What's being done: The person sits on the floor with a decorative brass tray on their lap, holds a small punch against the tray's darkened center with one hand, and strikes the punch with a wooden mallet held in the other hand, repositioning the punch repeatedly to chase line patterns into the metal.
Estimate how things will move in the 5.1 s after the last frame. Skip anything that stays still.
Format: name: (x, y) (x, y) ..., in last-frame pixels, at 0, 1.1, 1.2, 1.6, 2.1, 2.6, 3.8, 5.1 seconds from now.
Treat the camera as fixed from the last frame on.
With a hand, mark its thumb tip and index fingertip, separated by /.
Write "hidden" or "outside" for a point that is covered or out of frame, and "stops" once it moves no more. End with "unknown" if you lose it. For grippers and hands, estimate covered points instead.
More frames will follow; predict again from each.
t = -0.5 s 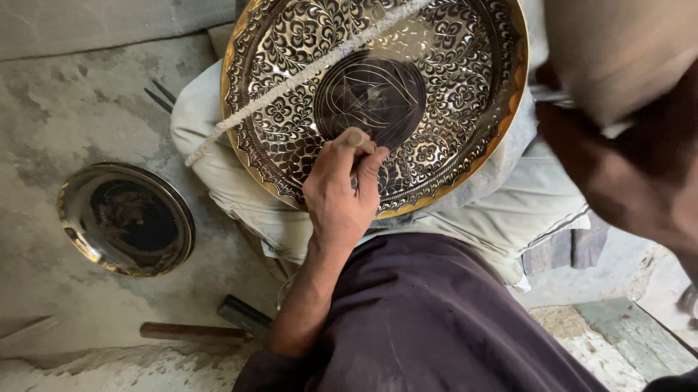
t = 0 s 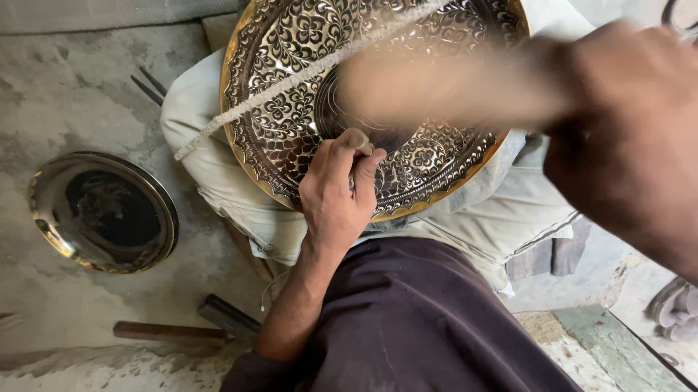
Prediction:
wooden mallet stick: (513, 87) (519, 104) (521, 120) (512, 104) (493, 108) (470, 131) (515, 109) (619, 168)
small chasing punch: (359, 144) hidden hidden hidden (339, 167) hidden hidden (217, 245)
left hand: (381, 151)/(366, 134) (374, 153)/(365, 138) (375, 152)/(366, 135) (383, 150)/(368, 139) (361, 156)/(344, 151) (361, 159)/(344, 146) (359, 158)/(346, 142) (241, 243)/(210, 236)
right hand: (518, 106)/(508, 42) (576, 136)/(544, 84) (578, 139)/(545, 84) (579, 125)/(554, 75) (570, 119)/(535, 48) (513, 143)/(477, 70) (496, 110)/(484, 59) (562, 186)/(555, 186)

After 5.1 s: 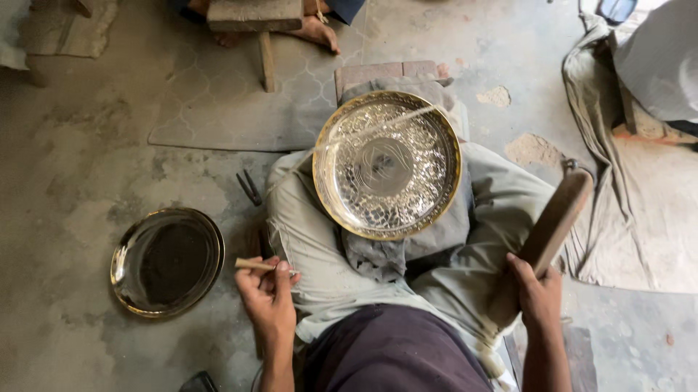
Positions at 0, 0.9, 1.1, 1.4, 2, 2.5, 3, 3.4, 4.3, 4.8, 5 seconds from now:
wooden mallet stick: (544, 242) (533, 242) (534, 243) (533, 242) (536, 245) (520, 224) (442, 175) (432, 152) (391, 157) (398, 170) (393, 168)
small chasing punch: (265, 267) (274, 271) (275, 276) (310, 284) (323, 252) (342, 216) (352, 222) (346, 227) hidden hidden (351, 242)
left hand: (282, 267)/(262, 261) (273, 269)/(276, 266) (269, 265)/(272, 268) (302, 275)/(311, 276) (329, 250)/(326, 248) (358, 217)/(343, 209) (364, 221)/(347, 214) (362, 224)/(345, 221) (364, 234)/(349, 234) (368, 241)/(350, 241) (368, 239)/(350, 242)
right hand: (512, 255)/(513, 263) (506, 259)/(504, 258) (507, 259)/(505, 257) (506, 260)/(505, 259) (505, 272)/(507, 268) (505, 258)/(518, 235) (458, 180)/(431, 150) (445, 159)/(406, 137) (406, 160)/(371, 135) (431, 174)/(392, 149) (425, 166)/(391, 145)

